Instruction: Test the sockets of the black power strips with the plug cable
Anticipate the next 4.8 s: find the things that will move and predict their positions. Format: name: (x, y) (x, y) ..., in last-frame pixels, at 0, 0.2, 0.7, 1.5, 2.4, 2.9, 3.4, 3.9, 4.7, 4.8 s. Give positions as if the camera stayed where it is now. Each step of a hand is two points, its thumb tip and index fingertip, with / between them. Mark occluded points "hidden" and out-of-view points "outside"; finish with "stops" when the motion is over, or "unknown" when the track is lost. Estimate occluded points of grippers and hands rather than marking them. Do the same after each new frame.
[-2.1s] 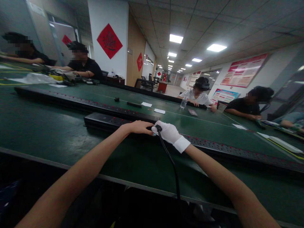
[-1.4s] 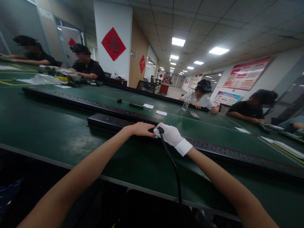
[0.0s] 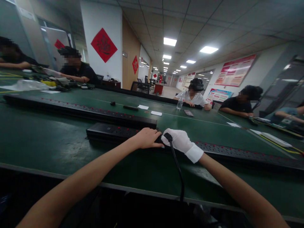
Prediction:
black plug with cable: (169, 137) (174, 139) (174, 140) (174, 140) (175, 140) (172, 141) (172, 141) (172, 141) (178, 131) (175, 129)
left hand: (164, 145)/(161, 134) (169, 148)/(166, 136) (166, 148)/(164, 135) (164, 150)/(164, 135) (156, 148)/(159, 132) stops
right hand: (163, 136)/(166, 135) (168, 139)/(171, 138) (170, 140)/(171, 134) (171, 141)/(172, 133) (172, 141)/(169, 131) (170, 142)/(167, 132) (171, 142)/(167, 133) (171, 142)/(167, 133) (177, 132)/(174, 124) (175, 130)/(171, 123)

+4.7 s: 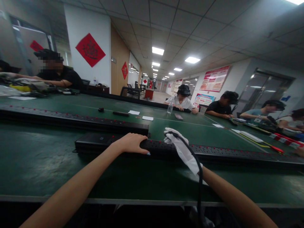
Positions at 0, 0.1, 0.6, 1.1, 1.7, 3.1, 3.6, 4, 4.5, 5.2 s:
black plug with cable: (170, 135) (167, 133) (151, 141) (147, 145) stops
right hand: (169, 136)/(165, 128) (167, 134)/(163, 127) (153, 140)/(150, 136) (155, 146)/(151, 136) (157, 147)/(152, 137) stops

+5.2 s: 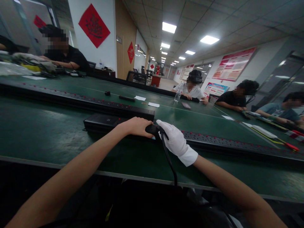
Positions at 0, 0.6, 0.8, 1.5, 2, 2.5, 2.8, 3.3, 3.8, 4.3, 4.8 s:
right hand: (163, 133)/(159, 121) (160, 131)/(157, 121) (159, 130)/(157, 122) (153, 121)/(152, 117) (153, 127)/(151, 119) (152, 132)/(152, 117) stops

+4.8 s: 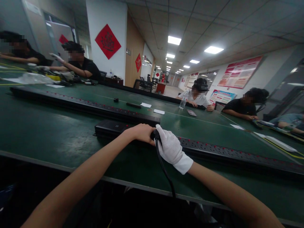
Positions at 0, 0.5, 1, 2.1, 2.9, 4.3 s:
black plug with cable: (155, 135) (155, 135) (155, 135) (155, 133) (164, 127) (145, 133)
left hand: (156, 145)/(156, 134) (155, 144)/(156, 134) (155, 144)/(155, 135) (155, 145)/(153, 135) (146, 134)/(144, 133) (144, 125)/(140, 130)
right hand: (158, 140)/(158, 126) (158, 140)/(158, 126) (158, 140)/(158, 125) (150, 134)/(152, 130) (155, 122)/(154, 120) (140, 130)/(145, 129)

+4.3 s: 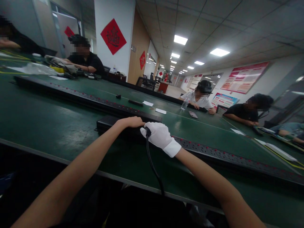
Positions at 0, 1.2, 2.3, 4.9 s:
black plug with cable: (148, 132) (148, 132) (148, 131) (136, 126)
left hand: (146, 124)/(142, 128) (144, 127)/(146, 129) (144, 126)/(141, 129) (137, 125)/(138, 126)
right hand: (143, 129)/(147, 128) (143, 129)/(148, 128) (143, 130)/(146, 125) (133, 123)/(141, 123)

